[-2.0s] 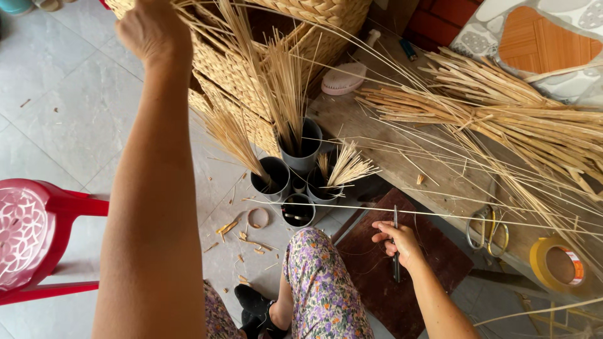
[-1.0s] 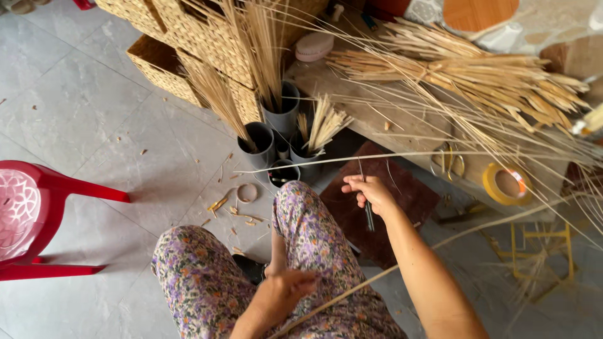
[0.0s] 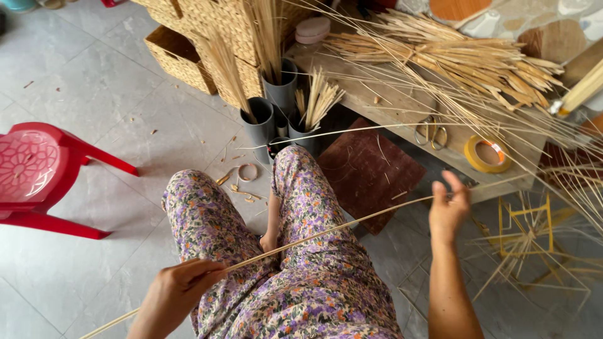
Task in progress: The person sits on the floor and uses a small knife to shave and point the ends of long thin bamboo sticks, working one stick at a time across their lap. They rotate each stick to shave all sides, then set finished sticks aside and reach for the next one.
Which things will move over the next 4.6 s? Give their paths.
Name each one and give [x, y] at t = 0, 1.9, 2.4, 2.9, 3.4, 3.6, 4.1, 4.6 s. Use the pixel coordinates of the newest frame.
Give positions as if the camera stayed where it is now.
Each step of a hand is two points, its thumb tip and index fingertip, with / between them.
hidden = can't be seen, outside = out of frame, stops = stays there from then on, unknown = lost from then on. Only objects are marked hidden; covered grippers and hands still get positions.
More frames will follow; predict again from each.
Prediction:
small black-handled knife: [449, 195] [392, 194] [305, 212] [313, 240] [307, 234] [298, 236] stops
long thin bamboo strip: [325, 233] [361, 153] [134, 287] [135, 293] [137, 300] stops
left hand: [220, 274]/[221, 265] outside [271, 208]/[271, 189] [274, 208]/[273, 203] [279, 215]/[275, 209] [279, 215]/[275, 209] [277, 216]/[272, 211] [275, 216]/[269, 210]
right hand: [436, 181]/[445, 172] [397, 158]/[393, 162] [285, 200]/[283, 202] [305, 226]/[288, 223] [318, 238]/[301, 204] [306, 237]/[289, 204] stops

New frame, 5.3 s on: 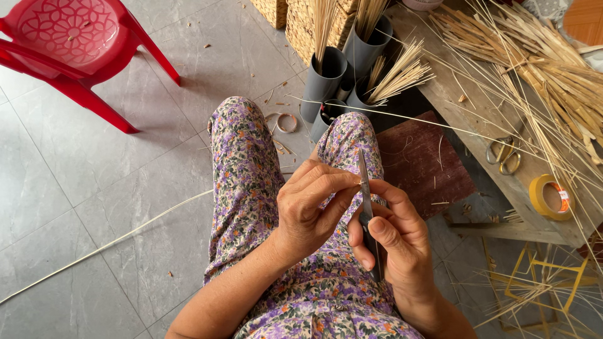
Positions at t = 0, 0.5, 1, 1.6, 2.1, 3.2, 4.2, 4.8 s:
small black-handled knife: [368, 216] [365, 213] [366, 209] [364, 197] [354, 195] [360, 179] [359, 171] [348, 174]
long thin bamboo strip: [170, 210] [167, 216] [163, 216] [163, 220] [164, 220] [192, 208] [383, 133] [433, 93]
left hand: [355, 187]/[355, 177] [351, 185]/[352, 174] [352, 182]/[351, 171] [346, 174]/[345, 157] [359, 174]/[362, 165] [367, 153]/[373, 136] [388, 126]/[396, 107] [422, 99]/[416, 101]
right hand: [379, 220]/[367, 181] [375, 218]/[364, 181] [379, 212]/[367, 175] [375, 199]/[363, 167] [363, 199]/[354, 168] [368, 163]/[357, 145] [362, 155]/[355, 138] [350, 152]/[345, 152]

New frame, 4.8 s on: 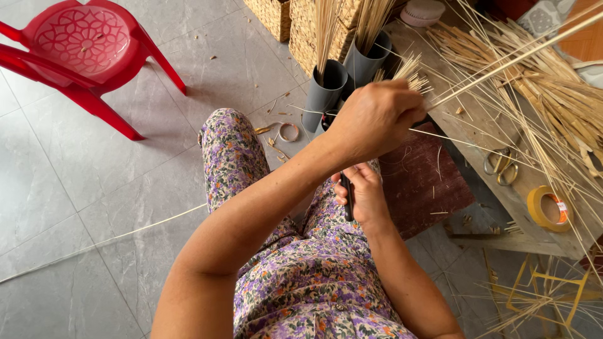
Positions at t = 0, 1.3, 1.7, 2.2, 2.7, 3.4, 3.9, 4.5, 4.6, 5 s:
small black-handled knife: [346, 184] [337, 186] [357, 176] [356, 175] [335, 188] [361, 170] [377, 159] [402, 190] [383, 207] [368, 207]
long thin bamboo strip: [429, 106] [459, 97] [403, 144] [410, 146] [439, 111] [417, 132] [421, 134] [426, 174] [412, 191] [405, 227]
thin split bamboo sliver: hidden hidden [484, 94] [490, 113] [454, 119] [408, 125] [326, 90] [257, 94] [279, 97] [350, 113]
left hand: [417, 112]/[411, 114] [440, 110]/[439, 101] [366, 144]/[369, 140] [372, 148]/[369, 147] [420, 119]/[418, 118] [364, 139]/[368, 134] [336, 126]/[342, 131] [280, 134]/[287, 128] [291, 154]/[299, 149] [293, 237]/[306, 236]
right hand: [348, 161]/[343, 162] [338, 170]/[332, 168] [361, 161]/[355, 157] [359, 160]/[355, 161] [337, 167]/[331, 169] [364, 152]/[355, 143] [386, 152]/[373, 135] [413, 178]/[398, 173] [386, 191]/[375, 190] [363, 198]/[348, 181]

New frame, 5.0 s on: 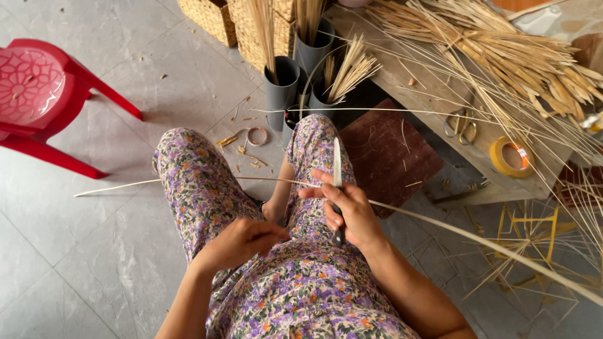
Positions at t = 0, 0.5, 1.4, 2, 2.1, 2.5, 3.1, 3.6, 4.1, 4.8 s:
small black-handled knife: [337, 192] [277, 197] outside [459, 108] [455, 110] [408, 114] [475, 139] [406, 137] [396, 150] [378, 172]
long thin bamboo strip: [377, 203] [365, 200] [365, 200] [322, 163] [314, 137] [308, 111] [300, 144] [292, 175] [286, 147] [261, 192]
thin split bamboo sliver: [301, 104] [237, 245] outside hidden hidden hidden hidden hidden hidden hidden
left hand: [272, 238]/[285, 234] [177, 305]/[196, 305] [268, 183]/[270, 168] [294, 160]/[297, 157] [287, 137]/[297, 135] [292, 116]/[306, 105] [203, 180]/[206, 171] [69, 250]/[65, 234] [300, 148]/[292, 119] [248, 204]/[256, 197]
right hand: [330, 185]/[314, 171] [282, 205]/[277, 195] outside [451, 89]/[447, 84] [445, 100]/[440, 101] [397, 111]/[388, 109] [492, 115]/[483, 124] [395, 126]/[383, 136] [243, 212]/[241, 199] [386, 166]/[367, 133]

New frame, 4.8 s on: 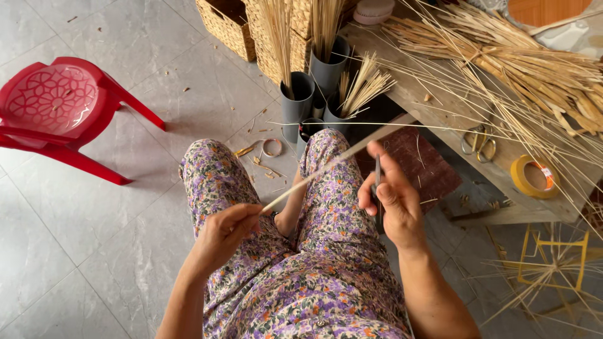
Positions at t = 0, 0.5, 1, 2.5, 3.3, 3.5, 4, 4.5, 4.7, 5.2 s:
small black-handled knife: [379, 194] [352, 192] [362, 202] [351, 229] [344, 228] [344, 228] [343, 229] [343, 229] [341, 229] [338, 232]
long thin bamboo strip: [264, 209] [271, 205] [238, 227] [225, 231] stops
left hand: [254, 219]/[262, 212] [302, 200]/[310, 183] [327, 189]/[333, 176] [324, 189]/[327, 173] [327, 189]/[324, 172] [326, 189]/[324, 175] [323, 189]/[322, 173] [322, 190]/[321, 173] [320, 188]/[320, 173] [318, 193]/[316, 179]
right hand: [386, 189]/[370, 155] [359, 188]/[334, 162] [372, 202]/[361, 158] [366, 221]/[348, 173] [359, 219]/[341, 174] [359, 221]/[344, 173] [359, 222]/[344, 175] [358, 221]/[342, 175] stops

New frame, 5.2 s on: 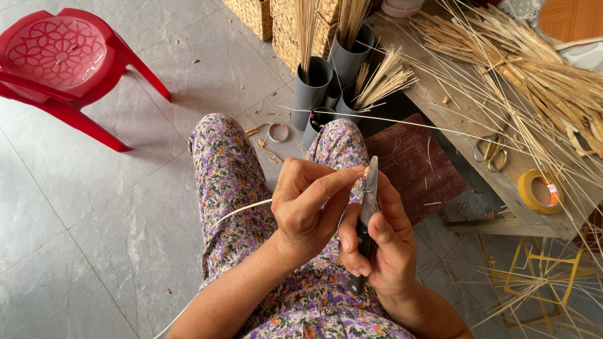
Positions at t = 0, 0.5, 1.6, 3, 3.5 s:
small black-handled knife: [365, 224] [362, 224] [449, 181] [404, 104] [222, 228]
long thin bamboo strip: [245, 208] [243, 201] [219, 228] [181, 144] [200, 195]
left hand: [350, 182]/[355, 167] [351, 179]/[353, 167] [319, 179]/[321, 166] [179, 171]/[194, 158] unknown
right hand: [385, 217]/[370, 169] [383, 217]/[369, 170] [465, 166]/[444, 159] [393, 69]/[382, 82] [206, 246]/[200, 254]

